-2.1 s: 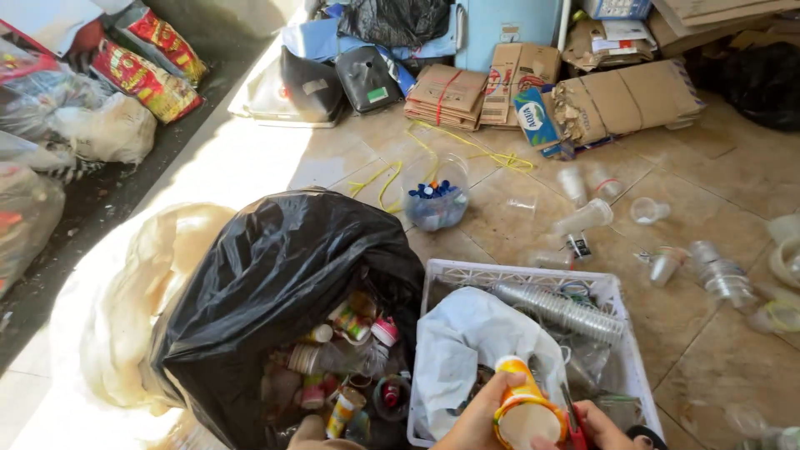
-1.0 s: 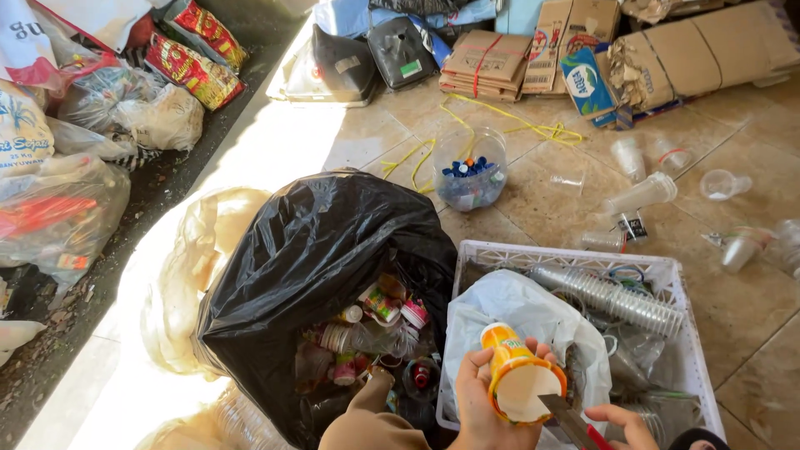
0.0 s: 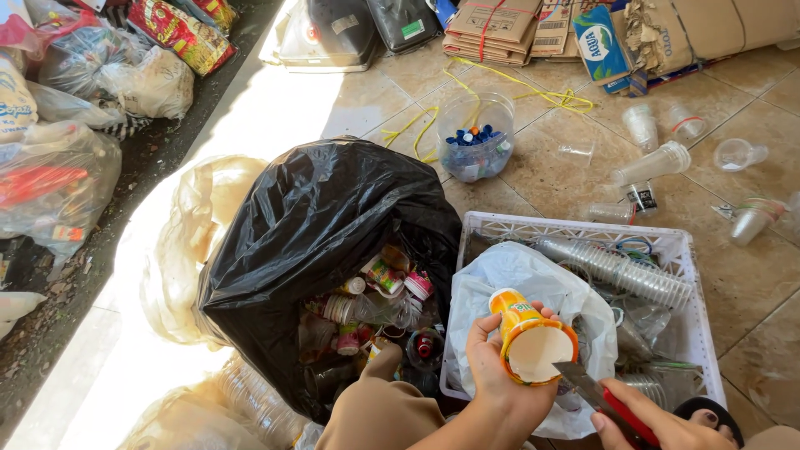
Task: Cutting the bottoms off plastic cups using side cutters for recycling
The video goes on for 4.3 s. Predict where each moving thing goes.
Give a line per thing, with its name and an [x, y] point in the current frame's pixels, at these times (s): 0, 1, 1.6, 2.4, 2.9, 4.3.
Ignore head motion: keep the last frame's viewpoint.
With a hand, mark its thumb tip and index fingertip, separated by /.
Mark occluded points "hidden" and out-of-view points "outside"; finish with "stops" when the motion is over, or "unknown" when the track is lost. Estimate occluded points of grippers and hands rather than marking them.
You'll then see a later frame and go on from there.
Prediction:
orange and white plastic cup: [530, 336] [527, 337] [529, 337] [527, 331] [527, 330] [554, 356]
red utility knife: [609, 405] [611, 402] [609, 403] [601, 401] [599, 405] [631, 409]
left hand: [500, 318]/[533, 303] [496, 320]/[523, 305] [495, 320]/[524, 305] [493, 316]/[520, 300] [492, 316]/[520, 299] [520, 337]/[555, 325]
right hand: [609, 416]/[623, 380] [604, 419]/[614, 380] [603, 422]/[616, 380] [594, 422]/[603, 384] [593, 427]/[601, 387] [599, 405]/[596, 403]

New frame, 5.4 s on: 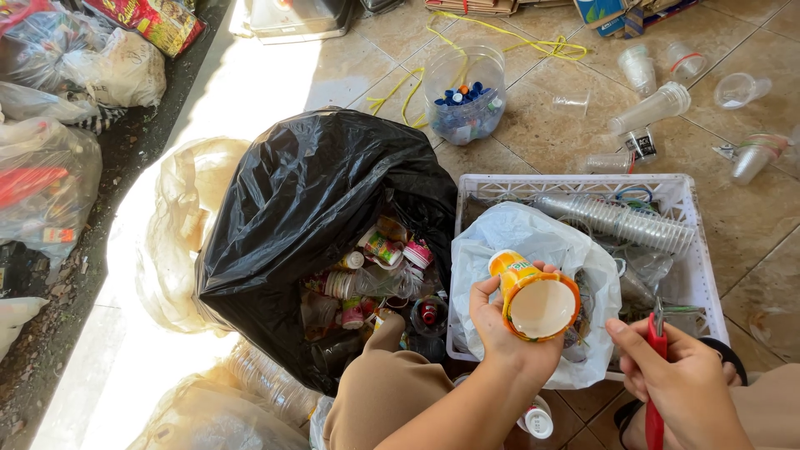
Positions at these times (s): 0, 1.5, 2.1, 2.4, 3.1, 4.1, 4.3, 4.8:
orange and white plastic cup: [532, 295] [514, 293] [515, 293] [547, 306] [558, 307] [505, 276] stops
red utility knife: [658, 346] [592, 336] [615, 328] [648, 340] [657, 344] [589, 367] [587, 366] [601, 345]
left hand: [496, 279]/[532, 263] [483, 268]/[503, 265] [481, 268]/[506, 264] [516, 273]/[550, 277] [535, 278]/[573, 281] [476, 264]/[508, 225] [473, 266]/[502, 220] [469, 264]/[500, 217]
right hand: [620, 329]/[617, 338] [580, 335]/[599, 314] [594, 335]/[597, 326] [605, 336]/[604, 303] [628, 339]/[610, 312] [584, 349]/[551, 351] [586, 353]/[550, 354] [586, 363]/[586, 336]

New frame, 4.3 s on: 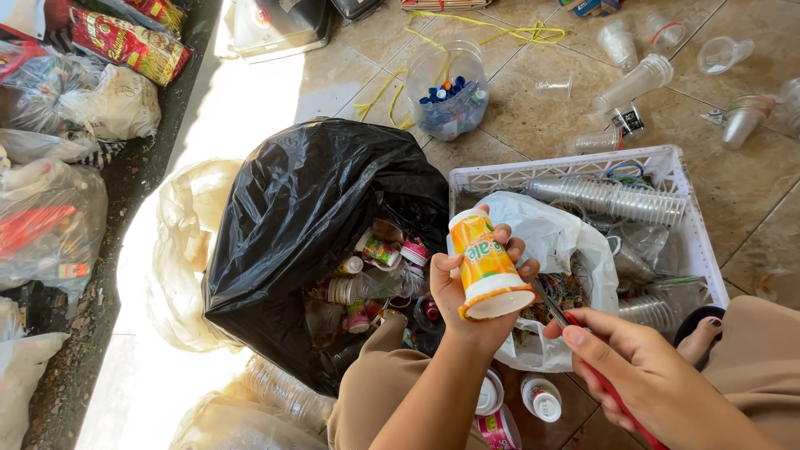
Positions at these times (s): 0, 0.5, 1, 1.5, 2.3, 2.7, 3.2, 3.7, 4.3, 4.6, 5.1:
orange and white plastic cup: [489, 265] [484, 263] [487, 264] [485, 265] [491, 268] [488, 266] [500, 269] [507, 265] [499, 260] [500, 262] [506, 264]
red utility knife: [582, 346] [595, 324] [601, 318] [593, 324] [584, 321] [590, 318] [594, 314] [608, 306] [613, 305] [611, 306] [606, 302]
left hand: [457, 259]/[482, 210] [452, 256]/[479, 207] [454, 257]/[482, 205] [454, 260]/[480, 202] [467, 264]/[484, 204] [468, 263]/[480, 207] [481, 267]/[484, 212] [497, 262]/[493, 229] [486, 256]/[486, 227] [486, 256]/[486, 225] [495, 259]/[489, 227]
right hand: [579, 333]/[545, 337] [580, 342]/[580, 316] [587, 339]/[591, 310] [582, 340]/[576, 323] [586, 332]/[562, 320] [591, 332]/[573, 315] [597, 332]/[581, 313] [616, 325]/[597, 306] [616, 325]/[605, 306] [613, 326]/[598, 310] [611, 323]/[595, 308]

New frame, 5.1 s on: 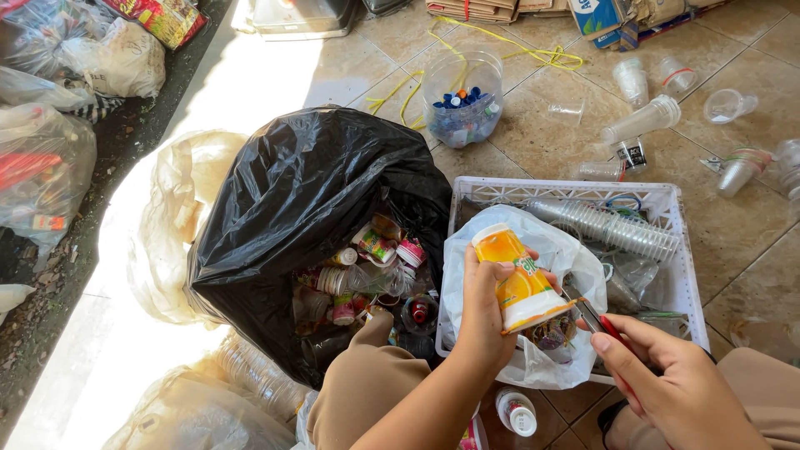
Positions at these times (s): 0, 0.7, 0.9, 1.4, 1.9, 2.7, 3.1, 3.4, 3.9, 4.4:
left hand: [507, 272]/[503, 239] [503, 267]/[501, 238] [505, 269]/[501, 235] [507, 270]/[503, 236] [504, 269]/[502, 238] [515, 277]/[504, 230] [509, 269]/[498, 234] [513, 269]/[491, 225] [523, 265]/[489, 230] [530, 265]/[495, 232]
right hand: [608, 349]/[592, 333] [610, 348]/[596, 330] [609, 349]/[592, 330] [605, 351]/[601, 330] [607, 353]/[596, 333] [605, 357]/[602, 332] [604, 359]/[603, 333] [601, 358]/[600, 332] [604, 353]/[613, 327] [609, 347]/[621, 321]

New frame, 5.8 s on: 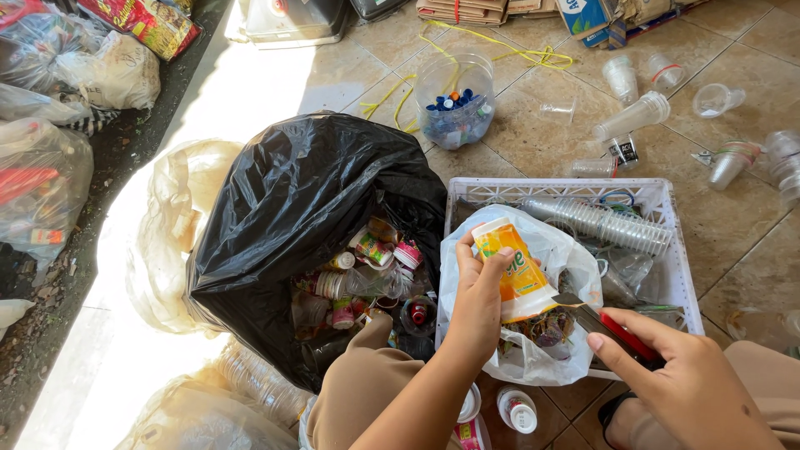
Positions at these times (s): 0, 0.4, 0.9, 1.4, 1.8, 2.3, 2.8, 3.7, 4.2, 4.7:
orange and white plastic cup: [512, 269] [517, 272] [519, 275] [521, 278] [521, 283] [517, 272] [509, 277] stops
red utility knife: [612, 331] [610, 328] [613, 327] [614, 328] [612, 327] [619, 324] [609, 331] [611, 331] [600, 328] [594, 330]
left hand: [509, 257]/[492, 229] [509, 258]/[489, 231] [518, 259]/[492, 238] [522, 260]/[492, 242] [517, 260]/[483, 245] [512, 256]/[504, 244] [513, 257]/[489, 244] [511, 257]/[487, 247] [518, 260]/[485, 251] [511, 256]/[478, 246]
right hand: [602, 351]/[607, 327] [601, 349]/[608, 323] [601, 345]/[610, 321] [603, 347]/[612, 323] [603, 348]/[611, 322] [604, 344]/[610, 319] [598, 350]/[598, 324] [594, 348]/[602, 324] [590, 348]/[598, 323] [585, 351]/[592, 326]

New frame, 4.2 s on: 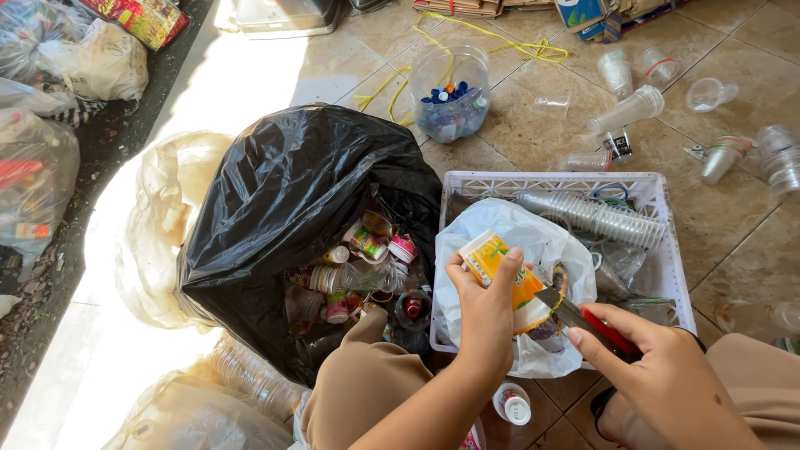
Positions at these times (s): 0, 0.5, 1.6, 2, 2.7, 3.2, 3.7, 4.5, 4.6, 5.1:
orange and white plastic cup: [504, 280] [502, 279] [516, 273] [508, 264] [521, 271] [513, 267] [502, 264] [508, 270] [508, 268] [523, 272]
red utility knife: [591, 324] [586, 326] [595, 324] [608, 313] [600, 334] [602, 337] [590, 329] [600, 321] [599, 319] [605, 318]
left hand: [510, 255]/[478, 246] [504, 252]/[471, 241] [509, 255]/[478, 237] [497, 246]/[476, 232] [528, 258]/[530, 237] [521, 253]/[514, 230] [507, 246]/[484, 227] [494, 256]/[482, 225] [494, 252]/[472, 222] [520, 256]/[493, 212]
right hand: [581, 344]/[589, 319] [576, 347]/[584, 322] [584, 343]/[593, 320] [594, 332]/[604, 309] [593, 360]/[594, 333] [588, 358]/[589, 329] [579, 352]/[584, 325] [587, 342]/[591, 317] [590, 339]/[592, 317] [592, 335]/[605, 312]

